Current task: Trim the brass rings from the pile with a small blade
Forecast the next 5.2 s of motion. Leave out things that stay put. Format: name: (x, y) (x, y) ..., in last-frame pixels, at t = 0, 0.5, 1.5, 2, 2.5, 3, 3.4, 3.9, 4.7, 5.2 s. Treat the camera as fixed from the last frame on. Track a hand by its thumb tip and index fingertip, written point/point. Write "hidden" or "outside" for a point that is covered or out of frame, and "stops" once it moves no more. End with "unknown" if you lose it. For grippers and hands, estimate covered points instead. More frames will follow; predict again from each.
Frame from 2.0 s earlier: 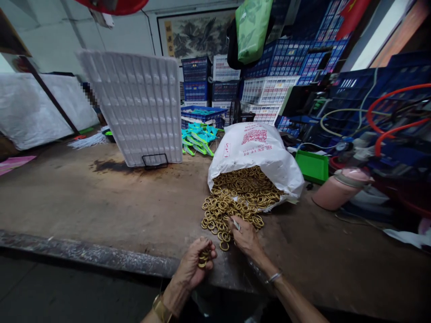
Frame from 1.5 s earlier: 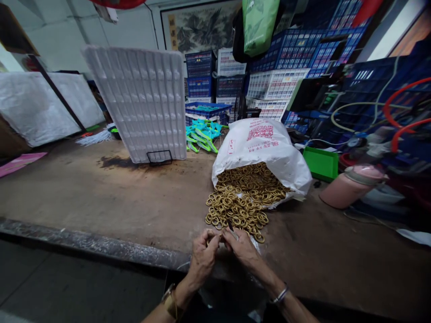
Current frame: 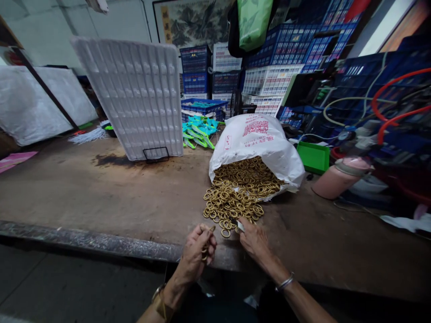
small blade with white handle: (239, 225) (227, 230) (229, 225) (227, 231) (232, 229) (222, 237) (234, 230) (225, 235) (229, 226) (229, 226)
bunch of brass rings: (205, 249) (200, 245) (205, 240) (205, 240) (205, 241) (206, 241) (202, 251) (200, 248) hidden hidden
brass ring: hidden hidden (219, 233) (219, 235) (221, 234) (216, 236) (208, 232) hidden hidden hidden
left hand: (210, 230)/(208, 237) (203, 229)/(207, 228) (217, 232)/(218, 240) (217, 232)/(216, 238) (216, 231)/(215, 240) (218, 234)/(215, 242) (207, 230)/(208, 237) (204, 230)/(207, 232) (217, 231)/(215, 237) (217, 233)/(217, 242)
right hand: (242, 232)/(237, 229) (233, 234)/(228, 231) (220, 226)/(223, 236) (218, 227)/(222, 236) (223, 227)/(223, 235) (230, 247)/(219, 240) (236, 234)/(233, 233) (234, 238)/(227, 234) (218, 228)/(223, 236) (218, 228)/(222, 234)

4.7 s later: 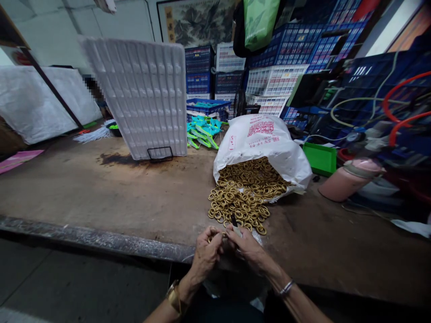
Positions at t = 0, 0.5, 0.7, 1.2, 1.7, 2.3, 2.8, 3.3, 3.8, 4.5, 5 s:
small blade with white handle: (236, 227) (236, 226) (234, 228) (229, 237) (237, 230) (226, 227) (235, 230) (233, 228) (233, 230) (227, 239) (231, 227)
bunch of brass rings: hidden hidden hidden hidden (212, 260) (205, 242) (208, 235) (208, 237) (208, 238) (209, 240) (209, 255)
left hand: (224, 232)/(222, 238) (224, 233)/(224, 242) (224, 234)/(223, 244) (222, 232)/(221, 241) (217, 234)/(219, 242) (207, 226)/(211, 228) (219, 229)/(220, 228) (221, 231)/(220, 239) (221, 233)/(221, 242) (219, 233)/(218, 243) (214, 235)/(215, 243)
right hand: (226, 229)/(230, 236) (225, 228)/(229, 234) (225, 228)/(227, 234) (236, 248)/(226, 243) (244, 239)/(237, 233) (236, 230)/(232, 228) (225, 231)/(227, 236) (224, 228)/(226, 238) (223, 229)/(227, 236) (234, 249)/(225, 244) (235, 231)/(231, 228)

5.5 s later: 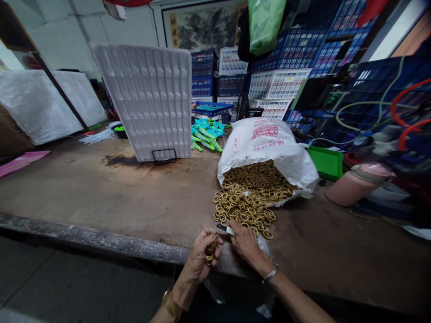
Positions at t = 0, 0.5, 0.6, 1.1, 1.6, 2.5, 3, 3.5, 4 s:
small blade with white handle: (227, 230) (226, 222) (227, 222) (234, 233) (233, 230) (232, 232) (235, 232) (229, 243) (228, 243)
bunch of brass rings: (209, 254) (208, 254) (207, 253) (211, 254) (209, 242) (209, 244) stops
left hand: (215, 234)/(215, 236) (216, 238)/(218, 236) (216, 237)/(218, 235) (216, 233)/(216, 239) (223, 237)/(224, 237) (221, 239)/(222, 245) (224, 239)/(224, 248) (223, 239)/(221, 246) (223, 242)/(222, 250)
right hand: (235, 234)/(230, 229) (227, 224)/(229, 220) (228, 224)/(229, 221) (228, 232)/(229, 235) (222, 238)/(227, 242) (223, 234)/(225, 242) (225, 232)/(227, 242) (237, 253)/(226, 246) (238, 250)/(230, 242)

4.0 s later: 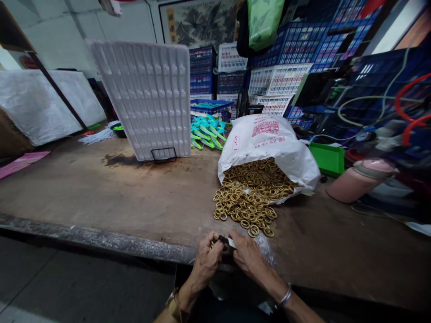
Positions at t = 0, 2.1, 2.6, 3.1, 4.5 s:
small blade with white handle: (229, 241) (272, 233) (287, 241) (275, 237) (256, 237)
brass ring: hidden hidden (270, 239) (256, 243) (244, 245)
right hand: (239, 248)/(230, 240) (275, 237)/(273, 231) (277, 237)/(274, 235) (260, 241)/(257, 240) (249, 236)/(248, 246)

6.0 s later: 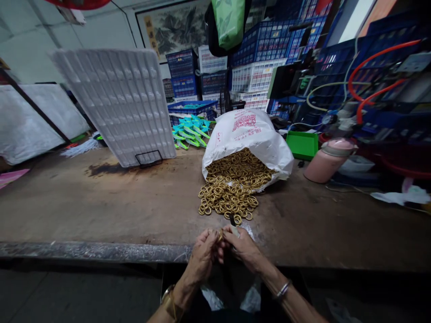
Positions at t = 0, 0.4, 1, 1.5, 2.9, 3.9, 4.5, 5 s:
small blade with white handle: (233, 226) (233, 232) (230, 232) (230, 238) (227, 233) (225, 224) (228, 221) (227, 221)
brass ring: (220, 235) (220, 238) (218, 238) (217, 236) (217, 243) hidden hidden hidden
left hand: (217, 231)/(220, 239) (216, 235)/(216, 237) (219, 236)/(218, 238) (217, 237)/(217, 238) (219, 242)/(217, 244) (213, 226)/(213, 229) (215, 226)/(215, 235) (214, 225)/(217, 232)
right hand: (221, 231)/(223, 240) (221, 233)/(224, 239) (220, 232)/(222, 237) (226, 237)/(225, 244) (237, 241)/(230, 237) (231, 231)/(223, 224) (220, 222)/(222, 231) (219, 218)/(222, 228)

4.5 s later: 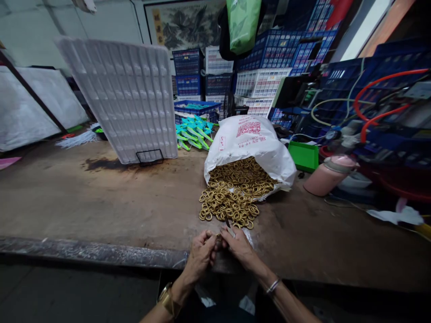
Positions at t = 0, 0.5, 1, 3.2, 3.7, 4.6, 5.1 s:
small blade with white handle: (230, 229) (230, 229) (222, 236) hidden hidden (232, 231) (222, 239)
right hand: (221, 230)/(223, 239) (221, 226)/(224, 236) (229, 244)/(219, 239) unknown

